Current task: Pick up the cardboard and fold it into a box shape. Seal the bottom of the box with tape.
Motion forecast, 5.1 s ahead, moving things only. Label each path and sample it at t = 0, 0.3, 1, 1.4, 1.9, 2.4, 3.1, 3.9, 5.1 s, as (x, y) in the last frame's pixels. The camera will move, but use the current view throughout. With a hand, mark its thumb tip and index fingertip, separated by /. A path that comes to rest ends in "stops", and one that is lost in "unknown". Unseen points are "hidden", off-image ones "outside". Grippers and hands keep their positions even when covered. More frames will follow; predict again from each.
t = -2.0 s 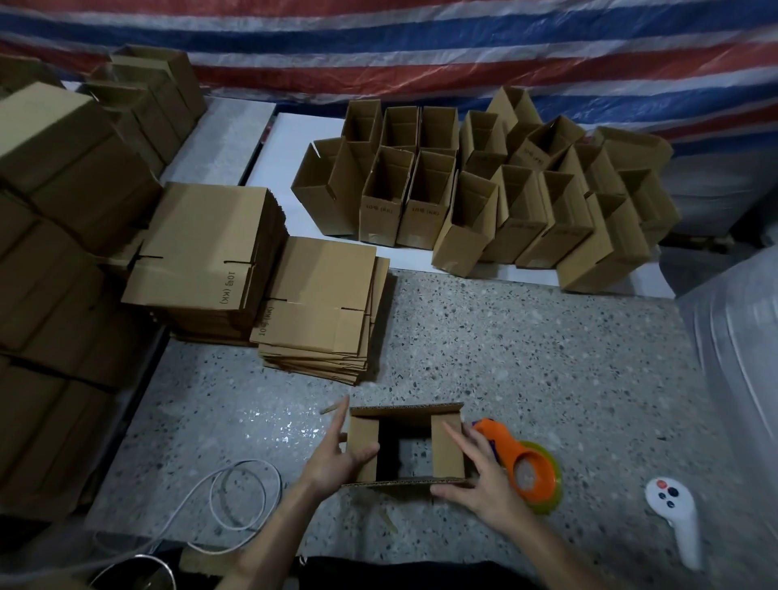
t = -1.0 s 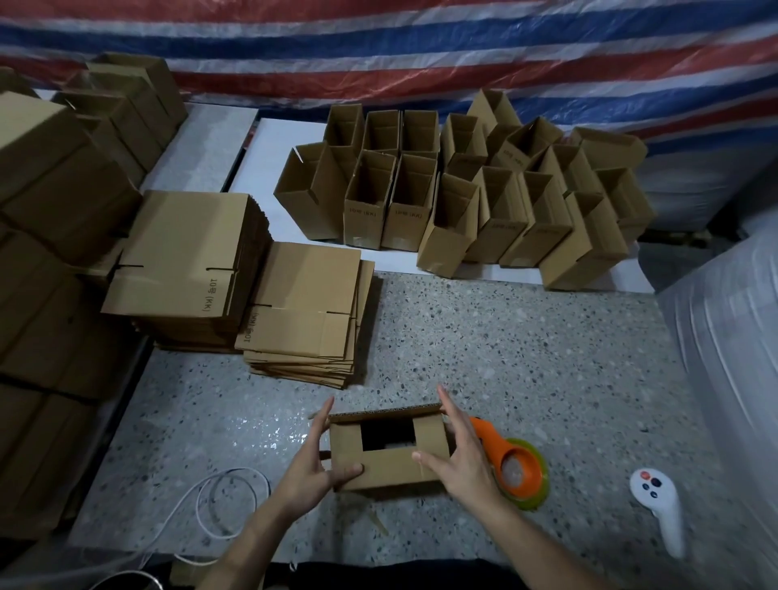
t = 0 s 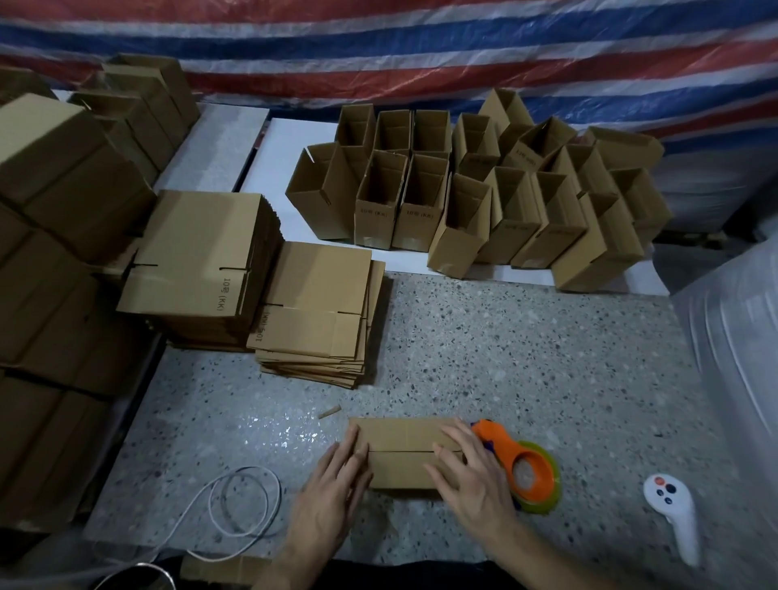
small brown cardboard box: (405, 453) (403, 452) (406, 449) (408, 470) (391, 480) (390, 478) (406, 465) (411, 465) (425, 442)
orange and blue tape dispenser: (521, 467) (521, 467) (506, 416) (404, 438) (389, 448) (377, 447) (417, 442) (418, 436) (542, 425)
left hand: (371, 471)/(369, 445) (372, 495)/(361, 451) (369, 478)/(363, 429) (372, 481)/(368, 450) (338, 465)/(360, 444) (332, 448)/(350, 453) (362, 452)/(368, 464) (370, 438)/(378, 437) (397, 418)/(371, 411)
right hand: (430, 473)/(436, 455) (433, 466)/(431, 451) (500, 433)/(507, 442) (419, 414)/(439, 437) (397, 431)/(421, 446) (379, 430)/(403, 445) (416, 419)/(441, 433) (414, 417)/(442, 430) (541, 413)/(555, 430)

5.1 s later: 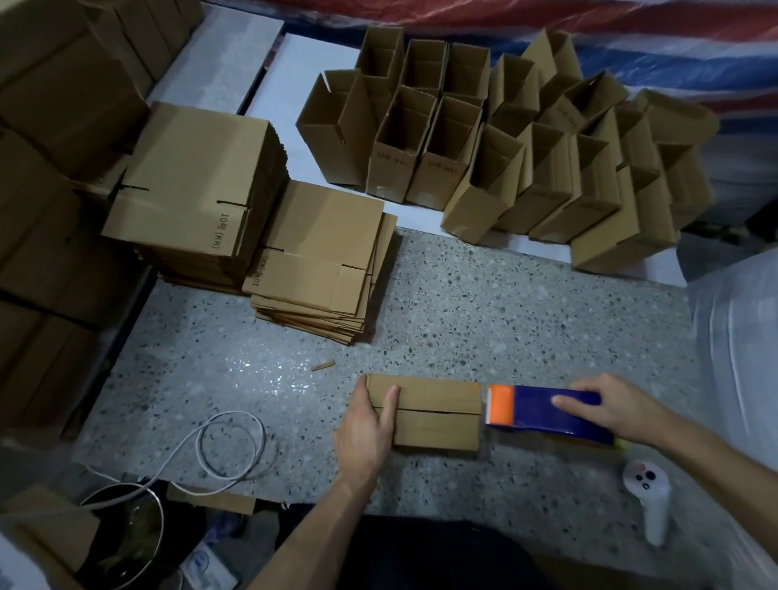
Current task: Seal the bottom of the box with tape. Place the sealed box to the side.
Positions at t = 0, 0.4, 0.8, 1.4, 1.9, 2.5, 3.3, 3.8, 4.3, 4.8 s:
small brown cardboard box: (423, 412) (424, 411) (425, 412) (426, 411) (424, 411) (417, 413) (484, 293) (540, 302) (563, 263) (575, 245)
orange and blue tape dispenser: (547, 410) (584, 421) (523, 417) (512, 407) (507, 435) stops
left hand: (396, 384)/(368, 372) (396, 385)/(372, 374) (397, 384)/(368, 372) (399, 384)/(376, 377) (396, 384)/(375, 377) (366, 372)/(395, 414) (473, 342)/(452, 292) (510, 312)/(517, 310) (447, 329)/(458, 324) (415, 349)/(418, 345)
right hand: (547, 396)/(558, 415) (592, 405)/(615, 426) (512, 397)/(553, 414) (493, 411)/(507, 417) (486, 380)/(488, 385) (473, 378)/(457, 404) (509, 286)/(496, 286) (563, 335)/(566, 330) (589, 302)/(589, 299) (609, 274)/(606, 282)

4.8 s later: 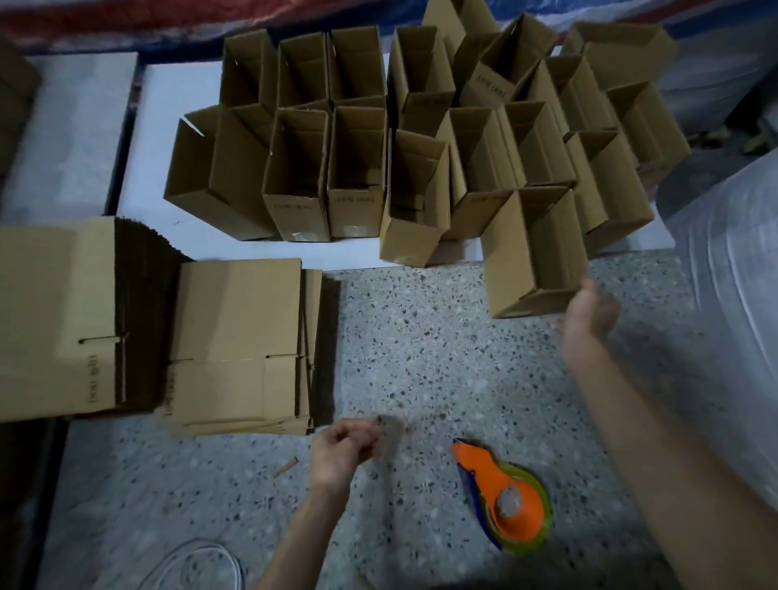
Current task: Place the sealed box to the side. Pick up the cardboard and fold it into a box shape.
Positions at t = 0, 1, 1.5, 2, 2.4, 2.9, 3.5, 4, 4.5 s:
small brown cardboard box: (235, 342) (232, 345) (238, 407) (357, 531) (362, 524) (363, 536) (365, 528) (375, 521) (372, 521)
left hand: (374, 438)/(376, 435) (291, 416)/(279, 405) (124, 509)/(154, 476) (268, 514)/(285, 512) (270, 507)/(273, 491) (277, 525)/(270, 512) (265, 553)/(298, 518) (298, 555)/(302, 528) (307, 561)/(293, 550)
right hand: (582, 281)/(581, 287) (422, 399)/(416, 397) (385, 400)/(420, 347) (417, 497)/(428, 459) (398, 515)/(435, 471) (406, 543)/(426, 451) (428, 523)/(426, 464) (416, 511)/(426, 522) (390, 514)/(406, 513)

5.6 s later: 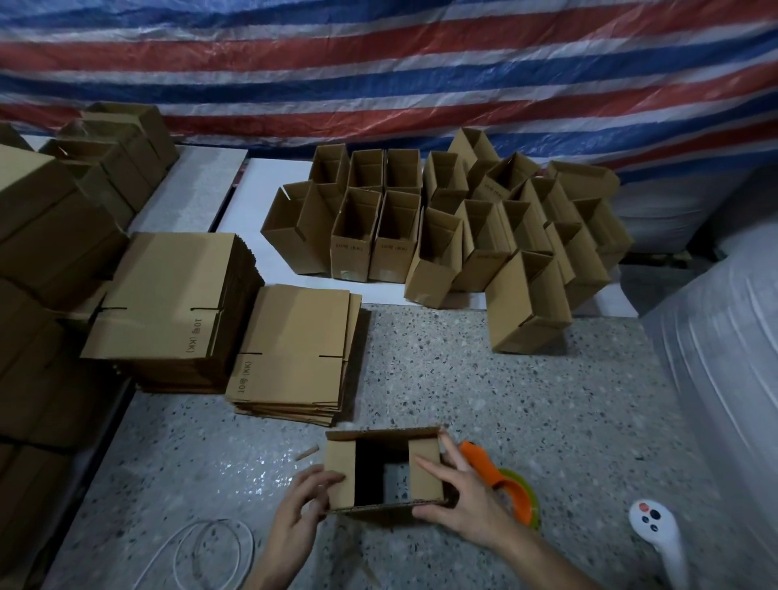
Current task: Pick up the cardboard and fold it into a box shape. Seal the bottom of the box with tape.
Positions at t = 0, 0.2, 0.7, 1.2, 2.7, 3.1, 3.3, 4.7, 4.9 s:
small brown cardboard box: (384, 472) (384, 474) (382, 476) (384, 485) (381, 472) (376, 473) (375, 475) (344, 489) (344, 489)
orange and blue tape dispenser: (503, 485) (503, 485) (503, 485) (503, 485) (503, 485) (488, 484) (486, 476) (335, 459) (319, 457)
left hand: (323, 488)/(342, 478) (330, 491)/(339, 479) (341, 474)/(339, 474) (345, 471)/(327, 422) (360, 488)/(351, 446) (360, 493)/(348, 445) (359, 494)/(349, 446) (324, 470)/(333, 469) (311, 478)/(325, 471)
right hand: (407, 515)/(407, 455) (412, 513)/(410, 456) (411, 472)/(429, 453) (408, 475)/(423, 415) (415, 475)/(413, 457) (460, 508)/(487, 504) (469, 490)/(485, 495) (364, 454)/(390, 461) (342, 451)/(378, 460)

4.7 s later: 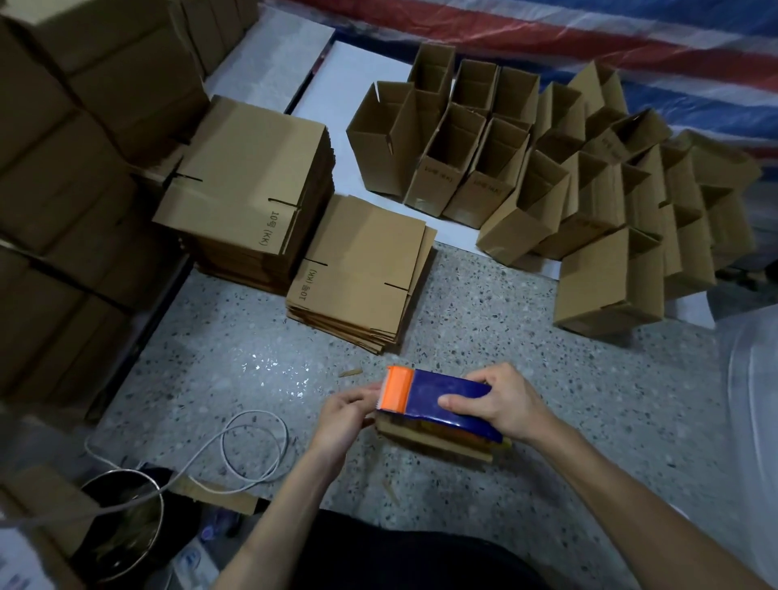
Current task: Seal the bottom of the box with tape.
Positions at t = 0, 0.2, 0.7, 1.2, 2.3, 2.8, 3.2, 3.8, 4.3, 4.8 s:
small brown cardboard box: (432, 438) (432, 438) (432, 438) (432, 438) (456, 421) (467, 412) (466, 414) (460, 419) (460, 419) (446, 418)
orange and blue tape dispenser: (440, 403) (429, 398) (476, 414) (471, 413) (506, 421) (639, 456) (557, 441) (560, 439) (527, 454) (534, 470)
left hand: (383, 398)/(393, 400) (365, 401)/(383, 400) (367, 399)/(374, 401) (376, 386)/(371, 378) (394, 350)/(392, 380) (400, 350)/(400, 391) (397, 352)/(400, 390) (392, 353)/(389, 388) (446, 402)/(400, 371) (438, 417)/(403, 382)
right hand: (438, 398)/(460, 411) (420, 390)/(448, 406) (465, 398)/(486, 413) (451, 398)/(486, 416) (489, 412)/(509, 420) (635, 447)/(658, 466) (544, 434)/(580, 446) (511, 424)/(528, 423) (510, 467)/(532, 467) (495, 389)/(486, 380)

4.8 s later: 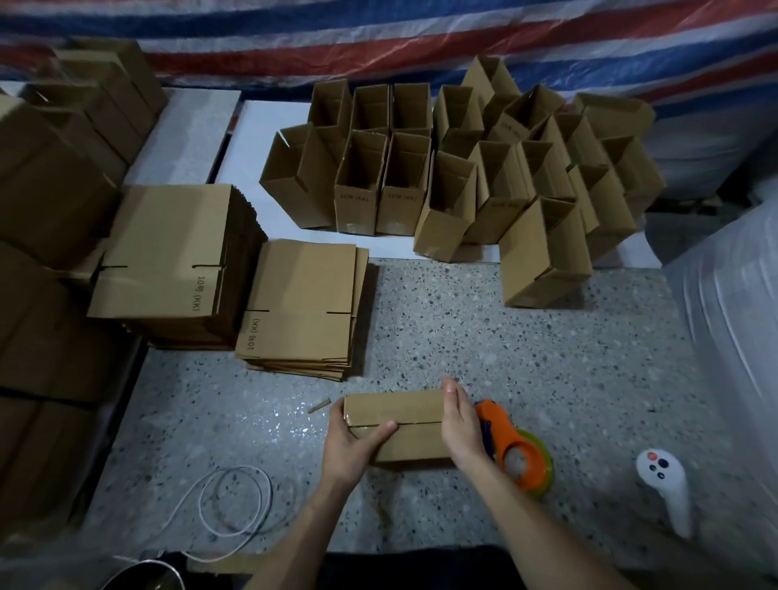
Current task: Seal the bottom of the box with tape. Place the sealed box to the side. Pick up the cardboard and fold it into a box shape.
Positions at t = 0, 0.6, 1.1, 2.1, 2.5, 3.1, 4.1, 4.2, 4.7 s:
small brown cardboard box: (399, 426) (414, 417) (431, 366) (488, 281) (500, 259) stops
flat brown cardboard box blank: (300, 299) (300, 299) (300, 299) (300, 299) (300, 299) (298, 298) (373, 399) (383, 424) (398, 431)
left hand: (395, 427)/(359, 402) (358, 382)/(366, 398) (412, 407)/(399, 370) (470, 301)/(463, 290) (432, 293)/(420, 281) (347, 358)/(334, 318) (290, 369)/(307, 361) (308, 386)/(324, 378) (328, 390)/(340, 387)
right hand: (446, 385)/(442, 377) (460, 379)/(456, 396) (459, 374)/(449, 368) (498, 309)/(489, 327) (519, 280)/(507, 297) (442, 352)/(436, 353) (446, 335)/(462, 307) (438, 374)/(445, 353) (431, 415)/(451, 394)

